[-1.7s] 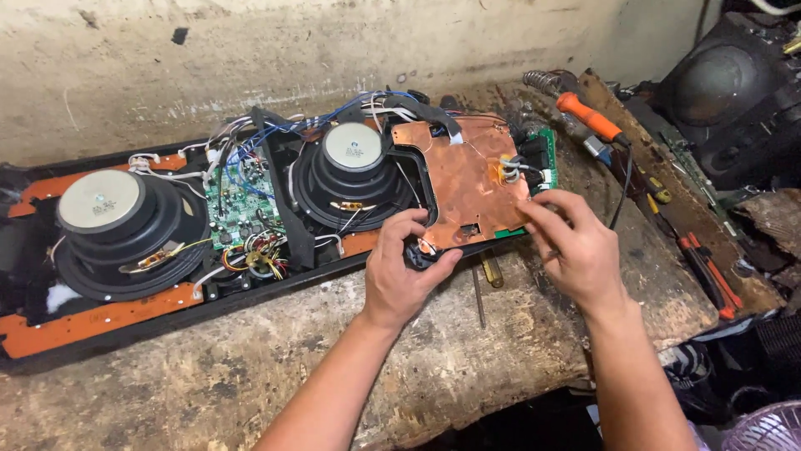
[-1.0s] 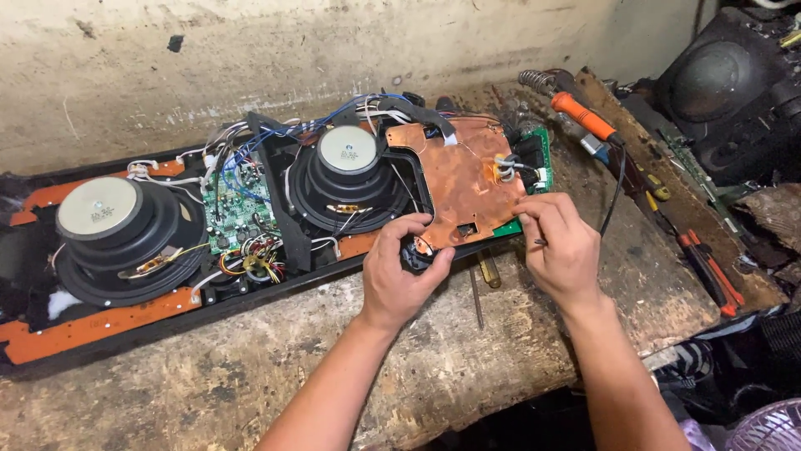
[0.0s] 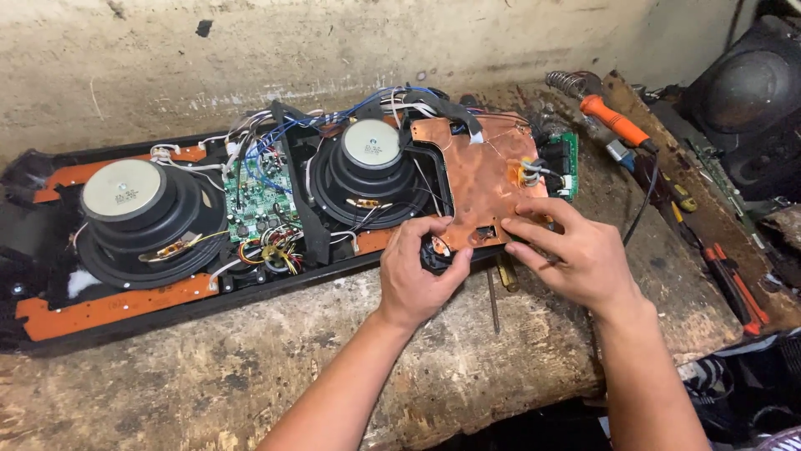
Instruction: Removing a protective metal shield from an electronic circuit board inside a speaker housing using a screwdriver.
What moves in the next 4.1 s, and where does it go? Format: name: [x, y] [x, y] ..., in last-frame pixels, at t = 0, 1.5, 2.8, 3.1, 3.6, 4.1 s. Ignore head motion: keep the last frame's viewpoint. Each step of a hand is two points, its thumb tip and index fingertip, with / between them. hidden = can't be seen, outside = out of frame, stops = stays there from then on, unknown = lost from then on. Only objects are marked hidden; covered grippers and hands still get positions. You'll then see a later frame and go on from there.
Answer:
copper metal shield: [486, 178] [488, 176] [484, 170] [490, 164] [493, 160] [500, 166]
left hand: [469, 248]/[442, 230] [468, 245]/[441, 227] [464, 239]/[444, 224] [463, 238]/[449, 225] [466, 239]/[452, 226] [501, 247]/[491, 218]
right hand: [512, 240]/[504, 228] [499, 241]/[489, 231] [519, 227]/[521, 213] [531, 210]/[527, 211] [548, 196]/[543, 209] [541, 204]/[541, 212]

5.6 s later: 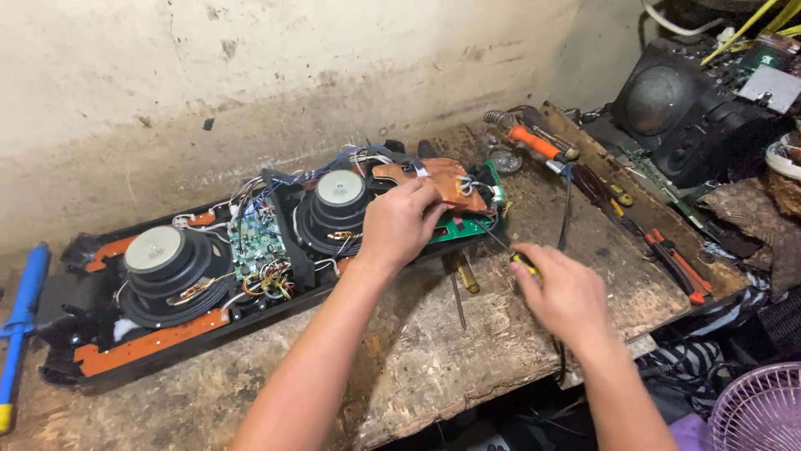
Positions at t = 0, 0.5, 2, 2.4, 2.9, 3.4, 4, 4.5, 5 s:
yellow and black screwdriver: [521, 261] [518, 250] [538, 240] [479, 271] stops
left hand: [442, 204]/[438, 206] [435, 205]/[435, 204] [428, 204]/[426, 206] [421, 219]/[419, 216] [414, 216]/[411, 217] [414, 217]/[411, 215] [412, 215]/[409, 213] [408, 206]/[405, 206] [409, 206]/[405, 204]
right hand: [512, 266]/[510, 250] [503, 246]/[493, 237] [523, 237]/[529, 225] [467, 196]/[466, 162] [478, 169]/[481, 156] [477, 201]/[468, 161] [485, 197]/[479, 150] [490, 203]/[483, 152] [483, 193]/[483, 155]

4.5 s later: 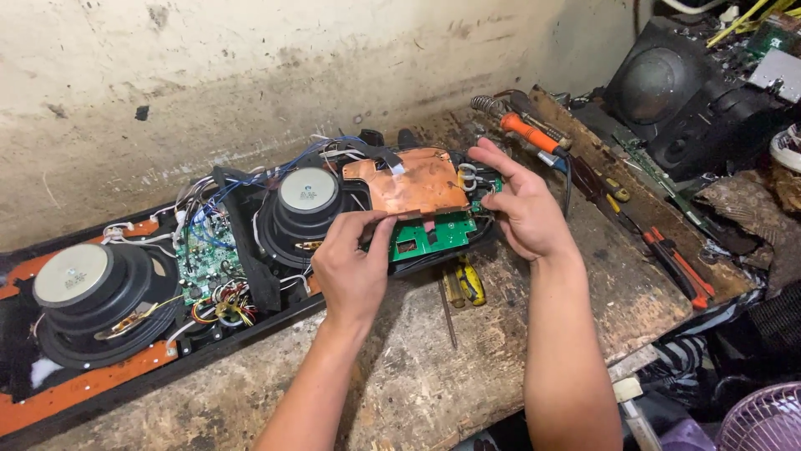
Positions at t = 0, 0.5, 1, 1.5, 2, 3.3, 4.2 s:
left hand: [389, 217]/[385, 218] [390, 218]/[385, 215] [384, 216]/[378, 216] [377, 214]/[372, 210] [373, 214]/[368, 210] [392, 232]/[332, 172] [376, 241]/[404, 224]
right hand: [484, 209]/[476, 149] [477, 199]/[477, 153] [479, 221]/[474, 208] [481, 220]/[472, 215] [485, 220]/[472, 224] [482, 206]/[477, 205] [474, 219]/[467, 213]

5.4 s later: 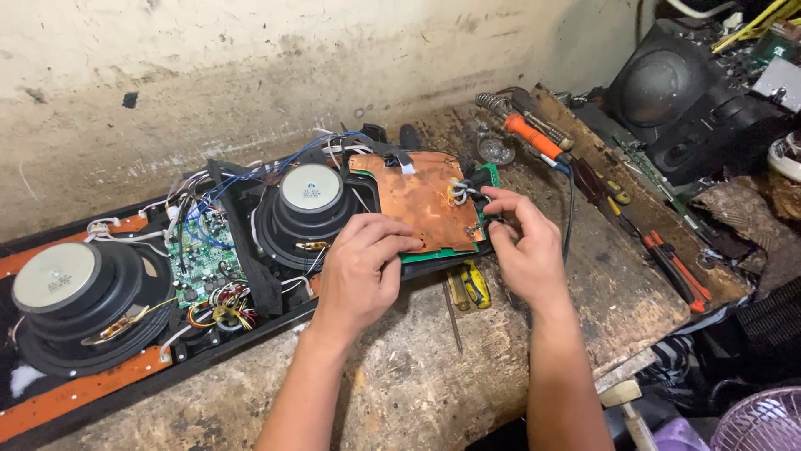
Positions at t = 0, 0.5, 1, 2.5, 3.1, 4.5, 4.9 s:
yellow-handled cutting pliers: [613, 205] [613, 205] [613, 205] hidden hidden [628, 208] [522, 264]
left hand: [389, 249]/[418, 251] [415, 243]/[417, 242] [420, 249]/[418, 251] stops
right hand: [498, 223]/[488, 214] [524, 238]/[518, 237] [512, 237]/[509, 214] [627, 196]/[629, 199] [612, 202]/[628, 197] [656, 205]/[642, 226] [515, 256]/[507, 270]

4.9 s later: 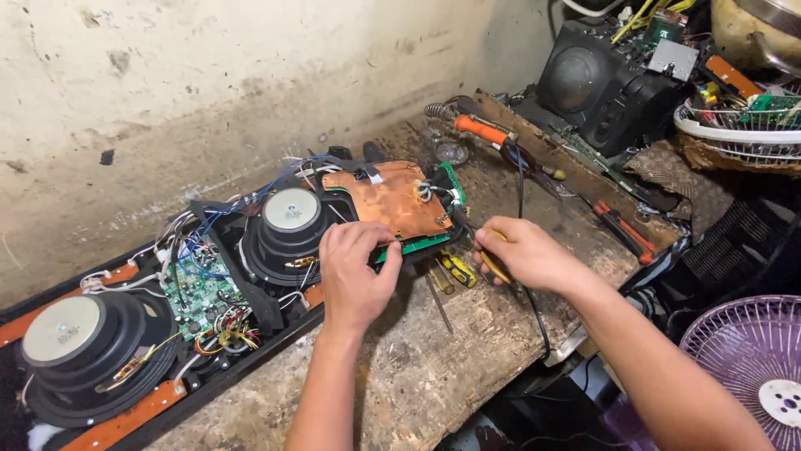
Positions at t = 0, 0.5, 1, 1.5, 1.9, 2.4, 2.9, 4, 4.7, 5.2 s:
copper metal shield: [394, 200] [392, 200] [410, 196] [405, 203] [385, 191] [381, 212] [382, 213] [388, 236] stops
green circuit board: [422, 243] [422, 243] [422, 243] [422, 243] [404, 246] [384, 273] [372, 287] [402, 293] [399, 294] [390, 297]
yellow-handled cutting pliers: [486, 243] [476, 227] [546, 255] stops
left hand: [395, 245]/[392, 245] [392, 242]/[391, 243] [396, 233]/[394, 229] [376, 225]/[376, 215] [378, 237]/[372, 216] [356, 234]/[339, 225] [375, 252]/[371, 227] [372, 272]/[366, 222] stops
right hand: [477, 237]/[473, 250] [474, 234]/[486, 251] [613, 220]/[631, 209] [484, 216]/[481, 192] [417, 226]/[398, 215] [387, 249]/[375, 241] [385, 271]/[372, 256] [433, 175]/[415, 167] [433, 175]/[413, 166] [544, 196]/[546, 196]

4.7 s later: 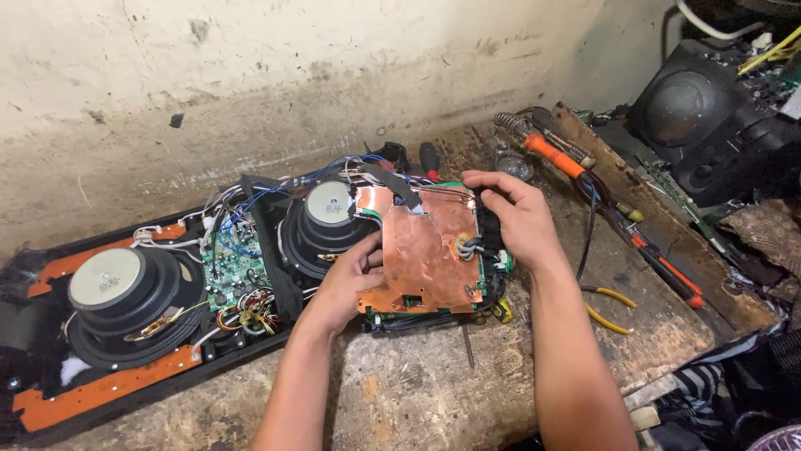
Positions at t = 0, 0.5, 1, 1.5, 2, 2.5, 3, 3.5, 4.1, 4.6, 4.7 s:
yellow-handled cutting pliers: [601, 304] [601, 304] [656, 307] [527, 251] [518, 245] [558, 195] [554, 223] [550, 251] [550, 251] hidden hidden
right hand: [487, 194]/[466, 181] [612, 240]/[614, 240] [672, 296]/[668, 296] [511, 217]/[511, 248] [503, 217]/[504, 243] [558, 204]/[556, 227] [480, 195]/[471, 183] [460, 195]/[457, 182] [455, 204]/[451, 180] [453, 189]/[450, 176] [452, 189]/[445, 176]

